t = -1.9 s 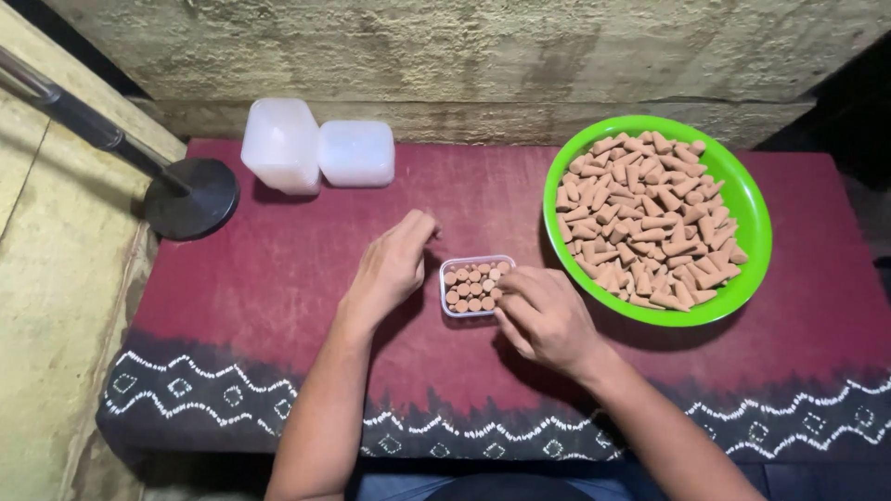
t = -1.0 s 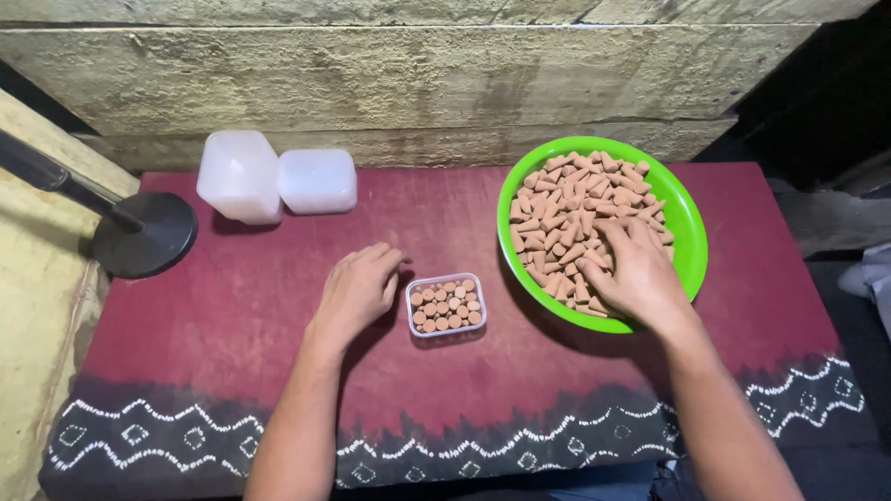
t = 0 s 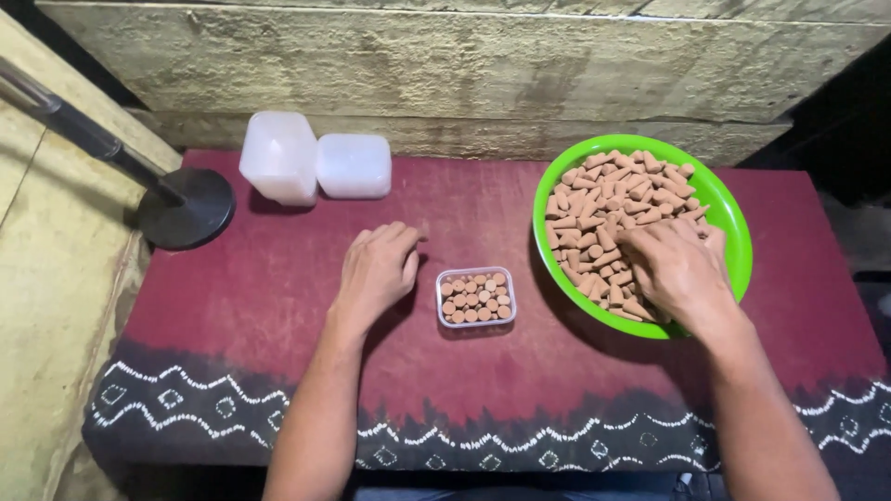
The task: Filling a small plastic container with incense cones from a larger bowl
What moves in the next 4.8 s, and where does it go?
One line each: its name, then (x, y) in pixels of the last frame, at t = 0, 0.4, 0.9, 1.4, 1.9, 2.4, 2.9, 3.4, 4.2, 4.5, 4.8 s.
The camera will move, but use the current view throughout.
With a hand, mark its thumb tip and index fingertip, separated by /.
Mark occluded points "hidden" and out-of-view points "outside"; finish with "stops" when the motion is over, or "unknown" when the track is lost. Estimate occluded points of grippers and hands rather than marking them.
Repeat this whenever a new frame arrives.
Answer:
brown incense cone: hidden (590, 254) (480, 274) (479, 271) (480, 281) (481, 277) (481, 276) (461, 274) (462, 280) stops
left hand: (411, 254)/(421, 242) (433, 277)/(428, 276) (439, 289)/(445, 274) (441, 294)/(446, 288) (445, 298)/(448, 291) (446, 295)/(454, 286) (443, 293)/(447, 287) (442, 297)/(449, 297) (443, 297)/(449, 285) (444, 297)/(449, 289) (445, 299)/(450, 282)
right hand: (629, 261)/(621, 243) (589, 265)/(572, 239) (478, 276)/(470, 258) (482, 271)/(478, 254) (486, 279)/(484, 263) (485, 277)/(484, 261) (484, 275)/(480, 259) (462, 278)/(456, 262) (466, 281)/(459, 271) (467, 284)/(460, 274) (472, 278)/(464, 266)

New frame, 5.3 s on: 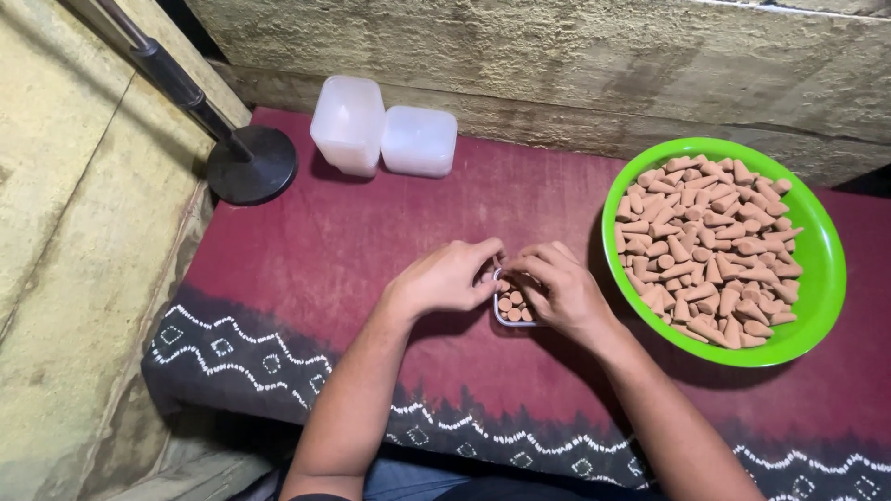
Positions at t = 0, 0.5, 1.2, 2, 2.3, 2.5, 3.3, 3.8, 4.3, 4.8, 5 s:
left hand: (495, 290)/(493, 270) (497, 286)/(494, 267) (500, 272)/(496, 269) (499, 270)/(504, 265) (500, 273)/(506, 265) (501, 282)/(507, 266) (497, 266)/(504, 263) stops
right hand: (515, 277)/(507, 271) (516, 278)/(509, 268) (518, 275)/(512, 264) (506, 280)/(515, 262) (514, 275)/(511, 260) (528, 277)/(519, 263) (505, 297)/(495, 285) (496, 301)/(502, 296) (497, 296)/(502, 292) (499, 295)/(503, 295) (498, 296)/(506, 299)

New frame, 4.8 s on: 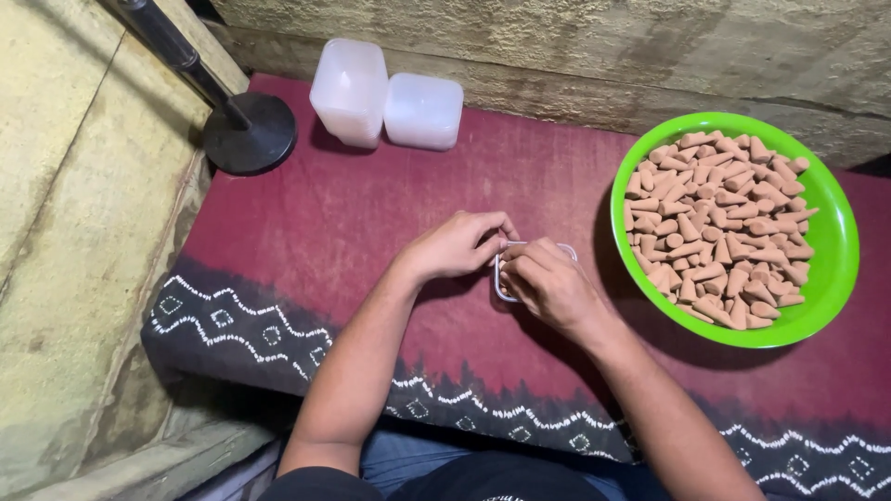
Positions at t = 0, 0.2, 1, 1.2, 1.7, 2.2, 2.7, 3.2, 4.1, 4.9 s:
left hand: (505, 242)/(514, 243) (504, 242)/(513, 243) (493, 251)/(503, 233) (496, 251)/(508, 236) (518, 306)/(525, 285) (514, 304)/(526, 274) (513, 208)/(486, 224) (504, 245)/(512, 232) (507, 283)/(546, 236) (527, 266)/(548, 240)
right hand: (503, 272)/(507, 272) (502, 273)/(509, 276) (540, 253)/(536, 218) (541, 250)/(533, 216) (542, 296)/(531, 281) (574, 299)/(567, 271) (595, 306)/(586, 287) (530, 301)/(527, 265) (544, 296)/(557, 256) (542, 296)/(532, 255)

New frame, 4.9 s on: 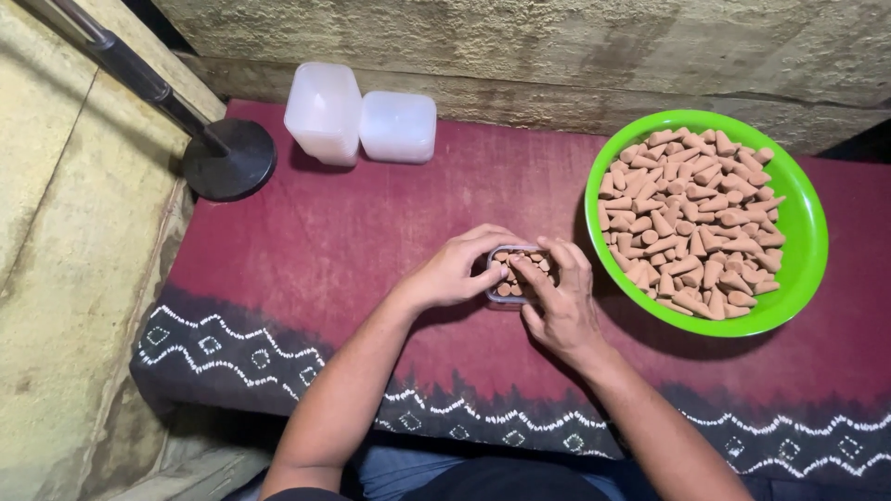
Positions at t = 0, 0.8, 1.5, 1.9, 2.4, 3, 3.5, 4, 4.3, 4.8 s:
brown incense cone: hidden hidden hidden hidden hidden (644, 235) (534, 252) (531, 252) (519, 249) (505, 249)
left hand: (507, 272)/(526, 244) (485, 233)/(474, 239) (495, 256)/(513, 246) (496, 255)/(509, 245) (495, 254)/(506, 226) (494, 315)/(502, 258) (496, 322)/(501, 258) (491, 316)/(499, 260) stops
right hand: (527, 300)/(513, 260) (594, 295)/(590, 275) (771, 233)/(773, 194) (762, 229)/(762, 198) (745, 252)/(743, 247) (655, 235)/(657, 216) (535, 252)/(532, 237) (534, 253)/(536, 236) (519, 251)/(526, 236) (507, 253)/(512, 248)

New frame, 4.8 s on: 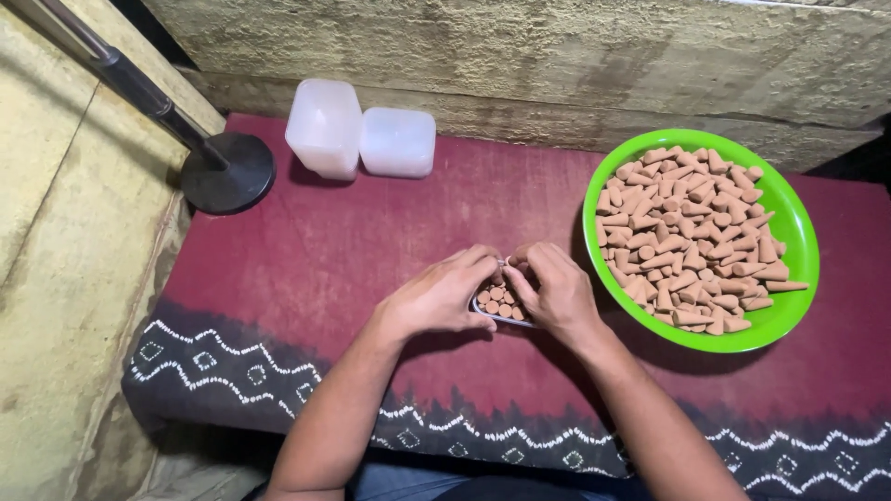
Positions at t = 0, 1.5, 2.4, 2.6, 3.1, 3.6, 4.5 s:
left hand: (489, 335)/(494, 280) (488, 331)/(498, 273) (496, 324)/(502, 275) (496, 323)/(502, 276) (503, 328)/(508, 276) (519, 338)/(517, 278) (690, 313)/(695, 305)
right hand: (506, 268)/(511, 264) (529, 274)/(511, 265) (501, 327)/(507, 281) (507, 326)/(507, 281) (516, 332)/(512, 283) (565, 344)/(558, 311) (780, 230)/(758, 199)

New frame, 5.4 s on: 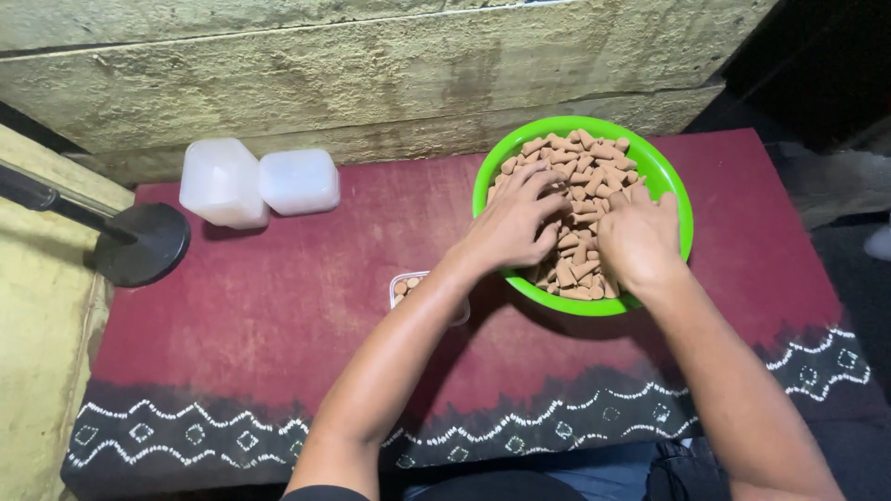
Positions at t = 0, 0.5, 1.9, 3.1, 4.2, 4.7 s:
left hand: (554, 232)/(569, 207) (548, 218)/(557, 206) (544, 210)/(555, 195) (581, 218)/(590, 210) (562, 185)/(569, 180) (554, 166)/(570, 172)
right hand: (592, 250)/(609, 237) (611, 245)/(624, 238) (635, 218)/(631, 202) (657, 213)/(664, 202) (635, 218)/(631, 199) (629, 220)/(634, 192)

